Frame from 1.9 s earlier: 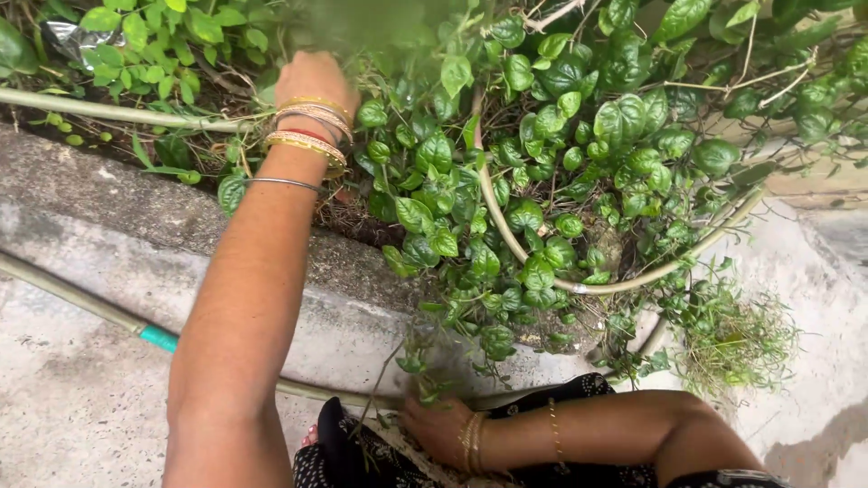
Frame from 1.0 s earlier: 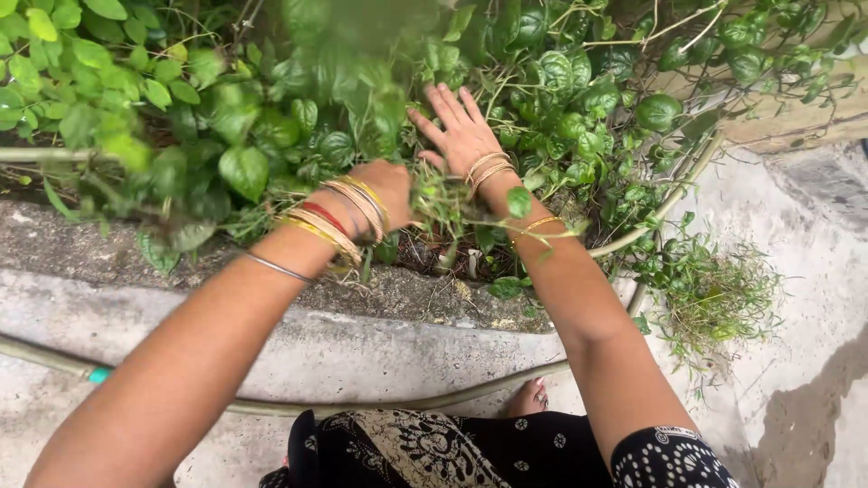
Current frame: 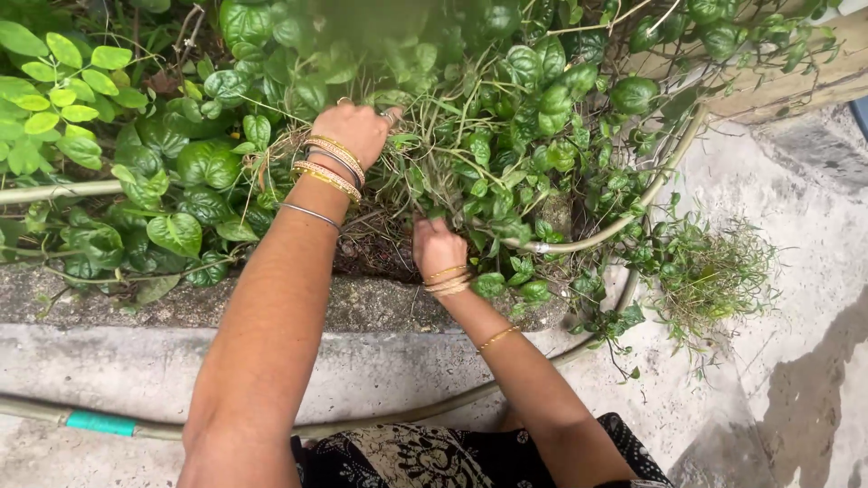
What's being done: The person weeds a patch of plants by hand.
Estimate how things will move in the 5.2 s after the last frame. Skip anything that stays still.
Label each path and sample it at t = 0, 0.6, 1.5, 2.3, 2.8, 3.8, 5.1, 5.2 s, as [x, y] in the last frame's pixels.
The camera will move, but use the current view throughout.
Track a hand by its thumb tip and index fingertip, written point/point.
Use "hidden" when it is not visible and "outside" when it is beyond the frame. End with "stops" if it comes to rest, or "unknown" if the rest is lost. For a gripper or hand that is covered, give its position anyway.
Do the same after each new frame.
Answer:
bunch of grassy weeds: [393, 136] [390, 133] [185, 294] [230, 119] [238, 112] [238, 112] [238, 102] [242, 106]
betel vine with glossy leaves: [298, 129] [295, 130] [312, 127] [328, 71] [343, 63] [336, 66] [339, 56] [343, 56]
left hand: [377, 125]/[395, 114] [374, 122]/[391, 110] [167, 336]/[136, 288] [224, 124]/[220, 133] [219, 123]/[217, 127] stops
right hand: [417, 232]/[417, 228] [372, 318]/[365, 318] [346, 192]/[341, 185] [347, 214]/[346, 212] [292, 217]/[307, 222] [345, 238]/[331, 233] [345, 188]/[348, 184] [380, 200]/[373, 183]

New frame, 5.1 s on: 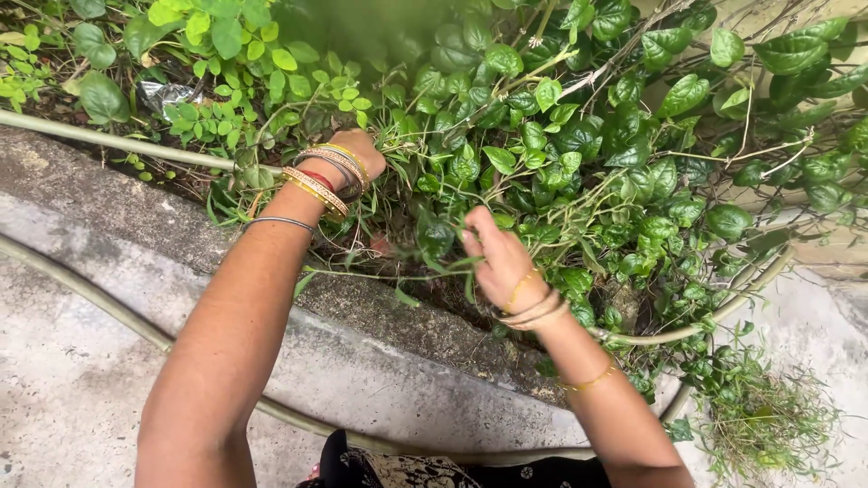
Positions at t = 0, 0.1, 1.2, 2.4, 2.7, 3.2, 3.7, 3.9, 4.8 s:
bunch of grassy weeds: [384, 146] [387, 150] [385, 164] [453, 273] [441, 286] [416, 234] [441, 109] [419, 107] [382, 316]
betel vine with glossy leaves: [481, 129] [486, 130] [487, 134] [510, 218] [510, 218] [510, 218] [510, 218] [510, 218] [462, 210]
left hand: [369, 159]/[362, 163] [369, 158]/[363, 162] [363, 168]/[355, 170] [458, 292]/[451, 281] [443, 306]/[444, 295] [428, 252]/[435, 270] [474, 115]/[474, 124] [442, 119]/[452, 135] [372, 316]/[368, 301]
right hand: [467, 238]/[470, 235] [501, 256]/[499, 240] [531, 227]/[542, 240] [592, 150]/[601, 169] [597, 153]/[606, 177] [553, 190]/[548, 157] [453, 159]/[483, 111] [532, 209]/[578, 155] [556, 246]/[551, 232]

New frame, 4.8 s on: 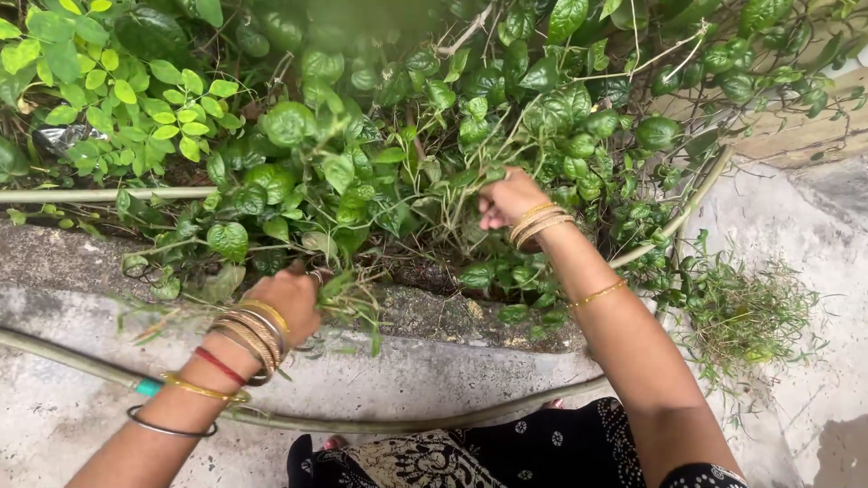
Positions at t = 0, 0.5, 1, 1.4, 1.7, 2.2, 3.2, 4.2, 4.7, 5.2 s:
bunch of grassy weeds: [325, 298] [327, 334] [331, 301] [267, 126] [241, 97] [140, 90] [672, 88] [724, 306] stops
betel vine with glossy leaves: [387, 176] [408, 180] [414, 171] [442, 162] [442, 162] [442, 162] [442, 162] [442, 162] [442, 162] [330, 61]
left hand: [313, 301]/[308, 287] [320, 323]/[321, 322] [307, 307]/[341, 277] [279, 119]/[291, 107] [237, 51]/[257, 87] outside/[54, 35] [840, 167]/[821, 136] [113, 195]/[49, 139] [218, 179]/[173, 130] [281, 216]/[258, 166]
right hand: [486, 192]/[481, 180] [412, 302]/[400, 274] [406, 274]/[392, 254] [360, 145]/[350, 137] unknown

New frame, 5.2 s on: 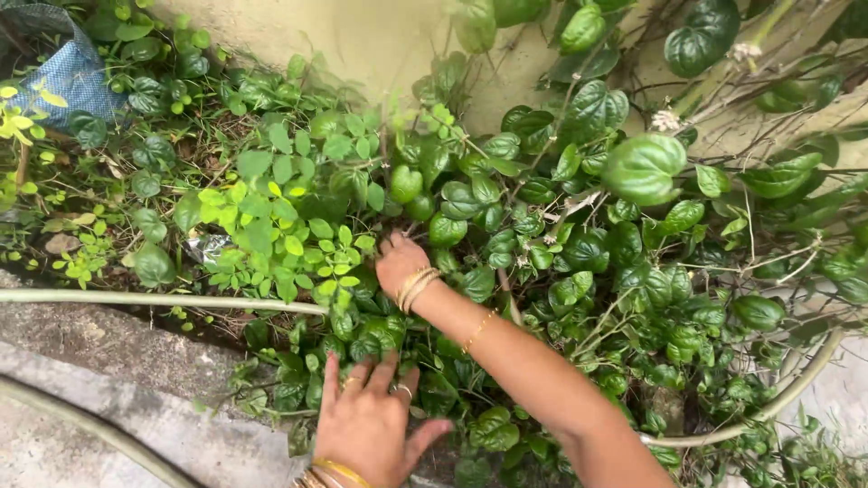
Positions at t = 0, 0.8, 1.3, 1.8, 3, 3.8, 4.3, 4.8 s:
bunch of long grass weeds: hidden hidden hidden hidden [350, 188] [358, 247] [358, 248] [318, 195]
betel vine with glossy leaves: [461, 271] [459, 272] [484, 261] stops
left hand: [428, 430]/[404, 370] [272, 180]/[261, 198] [218, 341]/[193, 323] [318, 249]/[338, 242] [337, 253]/[335, 227] [338, 280]/[339, 256] [340, 289]/[338, 257] [321, 277]/[333, 239]
right hand: [385, 275]/[385, 266] [394, 312]/[390, 299] [371, 276]/[369, 272] [383, 245]/[384, 243] [336, 263]/[349, 232] [370, 263]/[373, 257] [367, 257]/[373, 266] [339, 220]/[346, 228]

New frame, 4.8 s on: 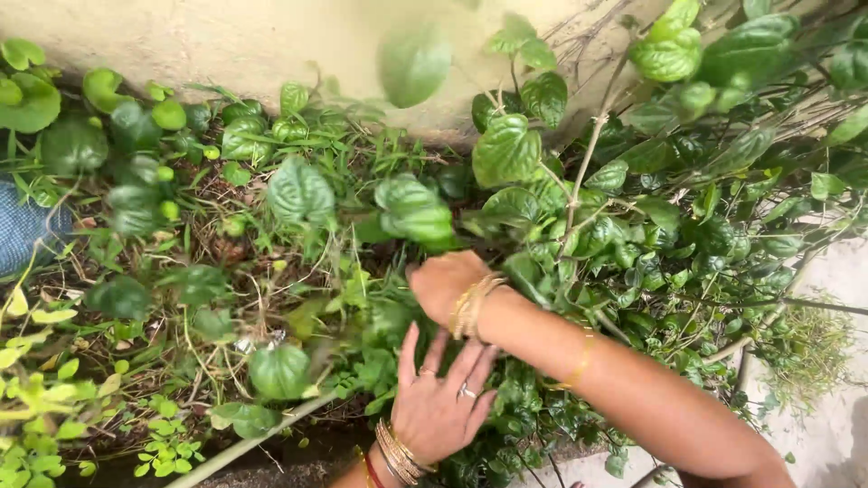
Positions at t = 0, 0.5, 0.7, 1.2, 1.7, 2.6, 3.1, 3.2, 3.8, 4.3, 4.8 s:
bunch of long grass weeds: [400, 271] [386, 205] [399, 164] [458, 137] [560, 270] [635, 367] [303, 453] hidden [526, 129] [32, 373] hidden
left hand: [489, 390]/[477, 341] [369, 291]/[326, 213] [357, 283]/[311, 214] [359, 283]/[317, 188] [338, 239]/[316, 180] [307, 212]/[297, 184] [304, 208]/[306, 191] [287, 197]/[288, 184] [261, 153]/[287, 55] outside unknown
right hand: [428, 287]/[429, 286] [400, 198]/[416, 224] [403, 136]/[389, 174] [484, 88]/[473, 174] unknown

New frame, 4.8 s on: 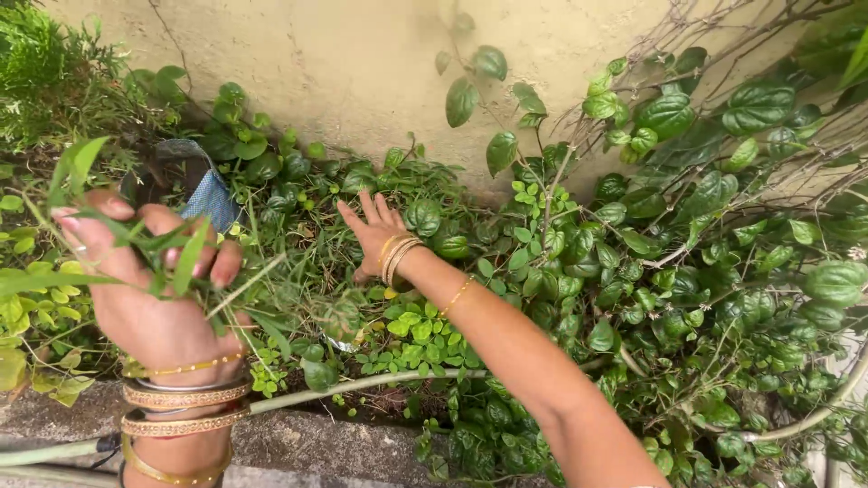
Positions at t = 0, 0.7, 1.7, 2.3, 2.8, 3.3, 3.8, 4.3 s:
bunch of long grass weeds: [156, 251] [329, 206] [218, 205] [179, 191] [213, 211] [175, 227] [201, 216] [138, 384]
left hand: [70, 225]/[121, 216] [357, 220]/[333, 174] [230, 202]/[254, 203] [174, 216]/[214, 243] [213, 233]/[252, 257] [185, 231]/[208, 224] [232, 230]/[247, 236] [76, 344]/[93, 356]
right hand: [353, 280]/[336, 202] [339, 154]/[333, 166] [351, 236]/[354, 246] [403, 235]/[366, 195] [405, 148]/[398, 153] outside/[270, 40] [245, 188]/[222, 174] [352, 211]/[336, 202]

